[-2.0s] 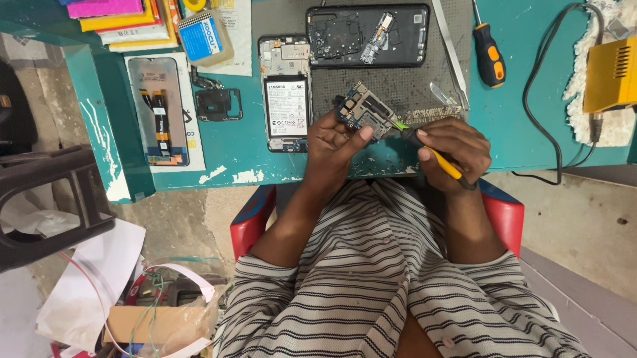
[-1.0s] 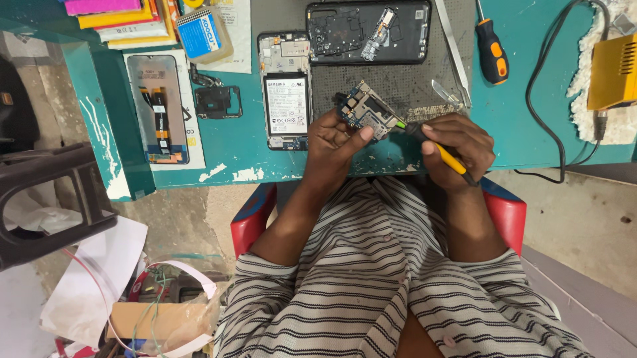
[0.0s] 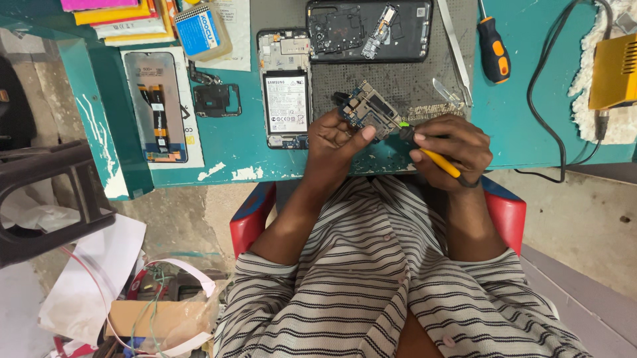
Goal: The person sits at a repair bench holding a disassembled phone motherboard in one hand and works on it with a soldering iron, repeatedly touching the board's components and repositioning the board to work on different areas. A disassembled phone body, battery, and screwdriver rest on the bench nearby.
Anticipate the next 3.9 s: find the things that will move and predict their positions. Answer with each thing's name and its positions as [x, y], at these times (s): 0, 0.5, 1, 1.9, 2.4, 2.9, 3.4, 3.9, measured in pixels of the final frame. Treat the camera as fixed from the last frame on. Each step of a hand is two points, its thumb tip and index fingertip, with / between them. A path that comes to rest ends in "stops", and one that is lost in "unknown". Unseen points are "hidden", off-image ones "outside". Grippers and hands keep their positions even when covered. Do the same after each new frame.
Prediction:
phone motherboard: [370, 110] [370, 111] [372, 112] [379, 113] [386, 122] [386, 126] [389, 127] [394, 121]
yellow and black handled tool: [424, 148] [423, 148] [429, 144] [455, 129] [432, 134] [433, 136] [436, 136] [443, 133]
left hand: [371, 131]/[370, 114] [369, 132]/[368, 115] [370, 133]/[370, 114] [380, 131]/[365, 94] [372, 128]/[367, 109] [366, 114]/[377, 96] [368, 117]/[381, 98] [371, 127]/[375, 93]
right hand: [409, 148]/[419, 138] [407, 145]/[420, 136] [413, 140]/[426, 131] [443, 148]/[441, 124] [390, 151]/[416, 134] [389, 155]/[420, 134] [392, 156]/[422, 135] [395, 155]/[430, 131]

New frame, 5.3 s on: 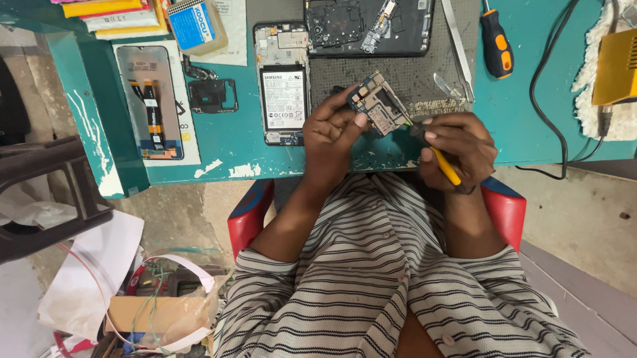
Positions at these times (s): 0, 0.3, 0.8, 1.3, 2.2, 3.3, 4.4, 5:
right hand: [423, 142]/[431, 133] [421, 135]/[429, 131] [413, 139]/[420, 135] [412, 142]/[417, 137] [418, 136]/[424, 132] [417, 135]/[433, 132] [419, 135]/[435, 134] [414, 137]/[429, 137]

